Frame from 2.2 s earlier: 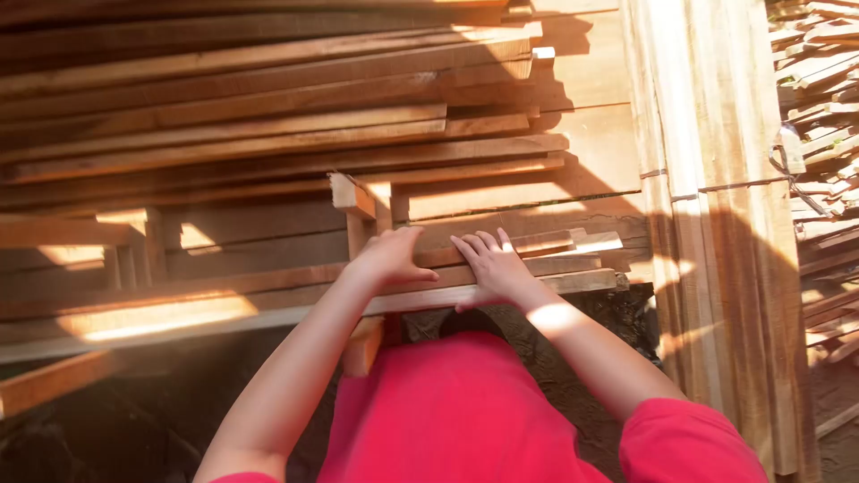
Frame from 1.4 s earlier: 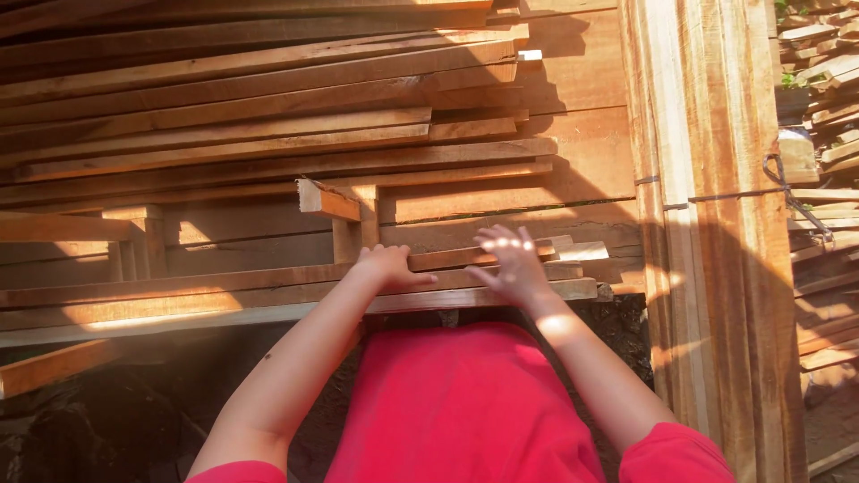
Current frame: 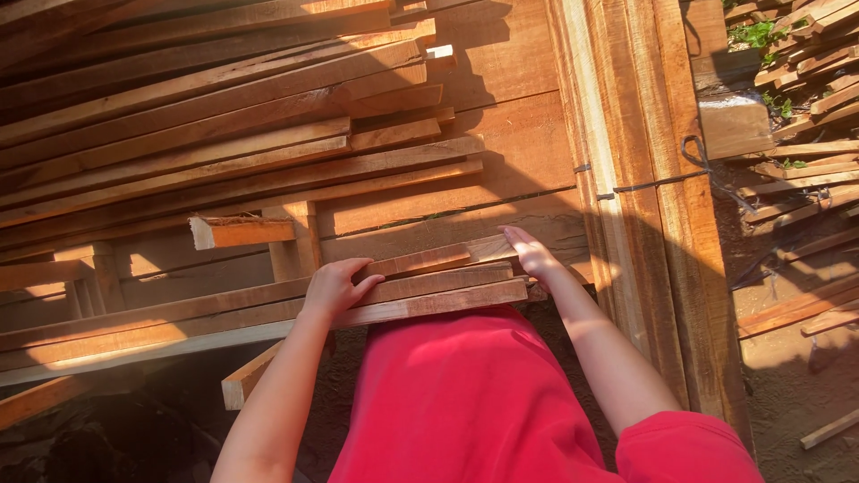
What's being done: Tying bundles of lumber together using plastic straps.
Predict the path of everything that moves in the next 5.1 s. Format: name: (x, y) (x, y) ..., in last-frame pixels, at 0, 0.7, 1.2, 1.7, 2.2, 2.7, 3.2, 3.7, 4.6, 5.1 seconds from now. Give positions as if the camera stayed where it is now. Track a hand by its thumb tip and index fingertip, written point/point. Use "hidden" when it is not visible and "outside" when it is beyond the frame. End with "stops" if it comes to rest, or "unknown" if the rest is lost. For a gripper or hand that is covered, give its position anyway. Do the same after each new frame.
left hand: (376, 278)/(369, 262) (425, 288)/(410, 251) (417, 301)/(398, 256) (423, 299)/(401, 256) (423, 298)/(401, 254) (420, 291)/(402, 254) (416, 283)/(401, 259) (416, 285)/(401, 259) (410, 278)/(397, 260) (409, 276)/(398, 260)
right hand: (509, 230)/(498, 229) (510, 223)/(496, 233) (521, 248)/(516, 250) (516, 251)/(506, 270) (514, 261)/(513, 269) (522, 241)/(521, 254) (513, 240)/(507, 239) (532, 225)/(502, 237) (504, 307)/(499, 285) (531, 235)/(519, 228)

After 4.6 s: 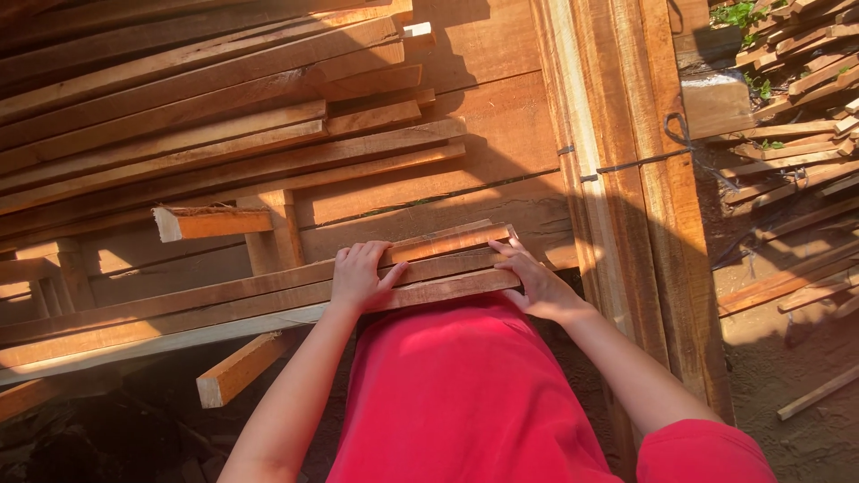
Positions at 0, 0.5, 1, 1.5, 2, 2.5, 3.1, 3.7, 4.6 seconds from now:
left hand: (404, 264)/(391, 246) (403, 262)/(391, 246) (408, 269)/(389, 244) (407, 261)/(392, 243) (414, 306)/(399, 235) (419, 307)/(405, 238) (426, 253)/(414, 243) (442, 252)/(425, 240) (433, 299)/(415, 234)
right hand: (501, 291)/(495, 268) (526, 217)/(514, 209) (493, 220)/(481, 212) (509, 217)/(493, 218) (484, 219)/(482, 224) (490, 213)/(489, 217) (483, 200)/(490, 215) (501, 189)/(501, 208) (519, 205)/(501, 211)

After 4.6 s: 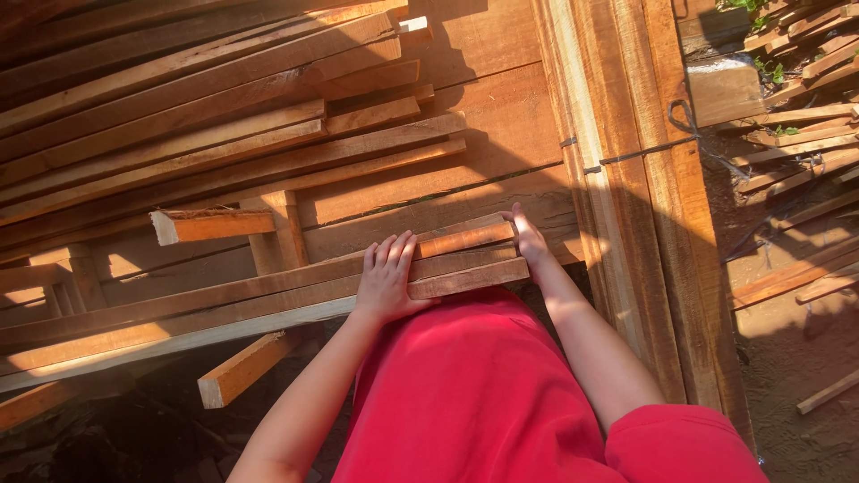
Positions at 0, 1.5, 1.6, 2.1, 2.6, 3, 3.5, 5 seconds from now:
left hand: (435, 301)/(415, 237) (437, 304)/(423, 244) (438, 304)/(421, 244) (437, 303)/(421, 241) (438, 302)/(420, 240) (439, 303)/(422, 241) (441, 297)/(439, 277) (365, 250)/(358, 260)
right hand: (521, 205)/(504, 211) (513, 212)/(503, 210) (505, 213)/(499, 208) (520, 204)/(496, 203) (542, 207)/(505, 204) (531, 200)/(501, 201) (517, 208)/(495, 204) (509, 210)/(497, 210)

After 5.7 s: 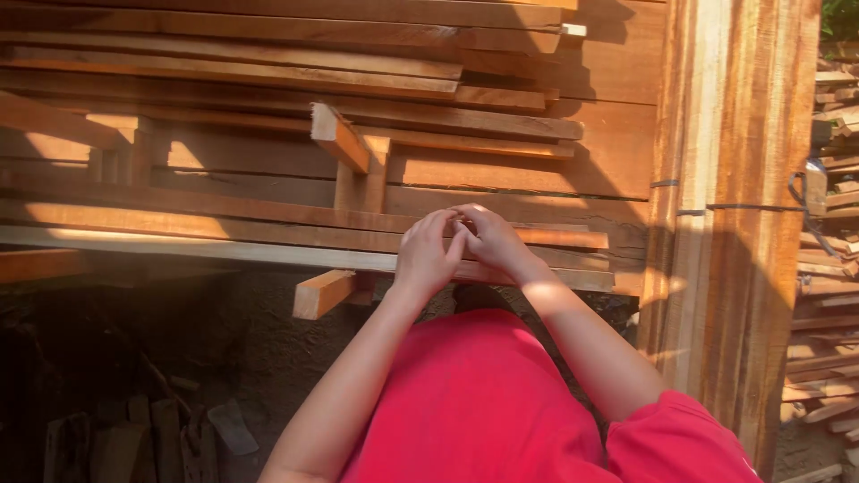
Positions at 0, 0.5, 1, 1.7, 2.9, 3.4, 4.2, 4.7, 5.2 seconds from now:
bundle of long wooden slats: (262, 235) (308, 221) (303, 227) (300, 235) (308, 222) (301, 216) (308, 233) (300, 223) (301, 221)
left hand: (463, 234)/(456, 216) (313, 229)/(281, 186) (254, 220)/(235, 183) (185, 215)/(222, 238) (181, 161)/(236, 187) (130, 181)/(189, 204) (146, 231)/(185, 232) (106, 167)/(162, 187) (110, 160)/(164, 183)
right hand: (457, 227)/(451, 213) (444, 222)/(452, 207) (321, 203)/(346, 196) (204, 187)/(263, 201) (195, 168)/(260, 171) (262, 181)/(256, 209) (313, 183)/(320, 192) (304, 170)/(319, 188) (222, 221)/(218, 147)

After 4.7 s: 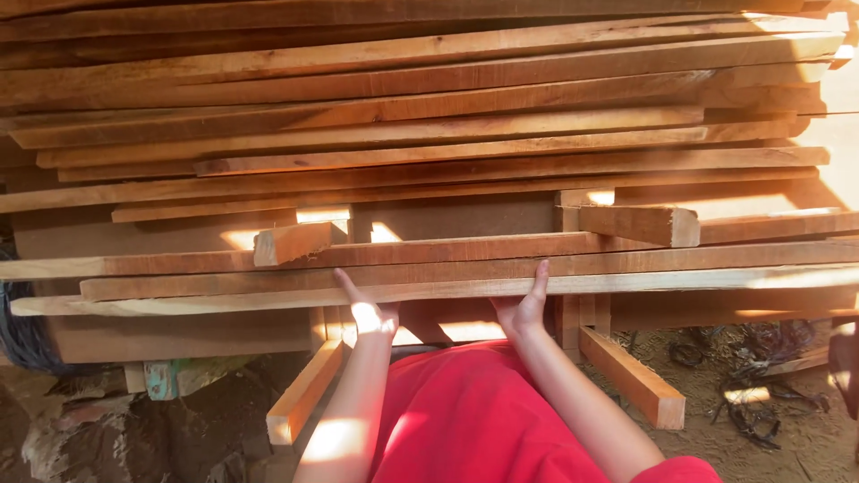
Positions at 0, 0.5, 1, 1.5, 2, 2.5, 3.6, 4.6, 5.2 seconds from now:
bundle of long wooden slats: (436, 270) (437, 267) (438, 264) (440, 259) (438, 254) (422, 216) stops
left hand: (333, 274)/(350, 272) (329, 264)/(356, 269) (389, 291)/(374, 313) (415, 307)/(403, 240) (420, 307)/(403, 237) (327, 309)/(309, 271) (149, 372)/(152, 357) (18, 354)/(15, 351) (19, 364)/(19, 360)
right hand: (552, 260)/(523, 259) (449, 311)/(438, 236) (450, 305)/(438, 239) (453, 304)/(438, 239) (452, 305)/(437, 236) (336, 322)/(332, 302) (59, 354)/(64, 329) (4, 368)/(9, 358) (48, 342)/(60, 330)

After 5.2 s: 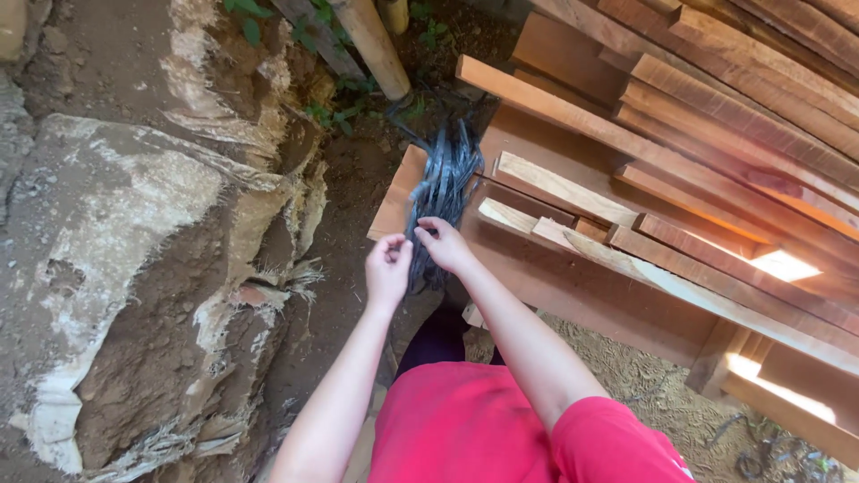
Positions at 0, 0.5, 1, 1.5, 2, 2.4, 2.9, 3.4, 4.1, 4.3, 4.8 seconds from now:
black plastic strap: (419, 225) (471, 194) (658, 218) (786, 270) (771, 265) (783, 286) (716, 287) (729, 301) (796, 294) (791, 290) (800, 279)
left hand: (410, 245)/(407, 239) (465, 275)/(461, 269) (561, 308)/(560, 304) (671, 338)/(665, 334) (664, 325)/(662, 323) (619, 294)/(646, 285) (638, 315)/(641, 303) (687, 346)/(685, 356) (755, 366)/(739, 370) (766, 338)/(753, 350) (812, 343)/(784, 348)
right hand: (417, 231)/(418, 223) (478, 196)/(460, 200) (667, 220)/(648, 222) (793, 269)/(774, 261) (766, 258)/(756, 254) (747, 253)/(731, 279) (705, 257)/(703, 259) (778, 279)/(744, 270) (785, 293)/(766, 295) (776, 300)/(766, 300) (786, 289)/(772, 282)

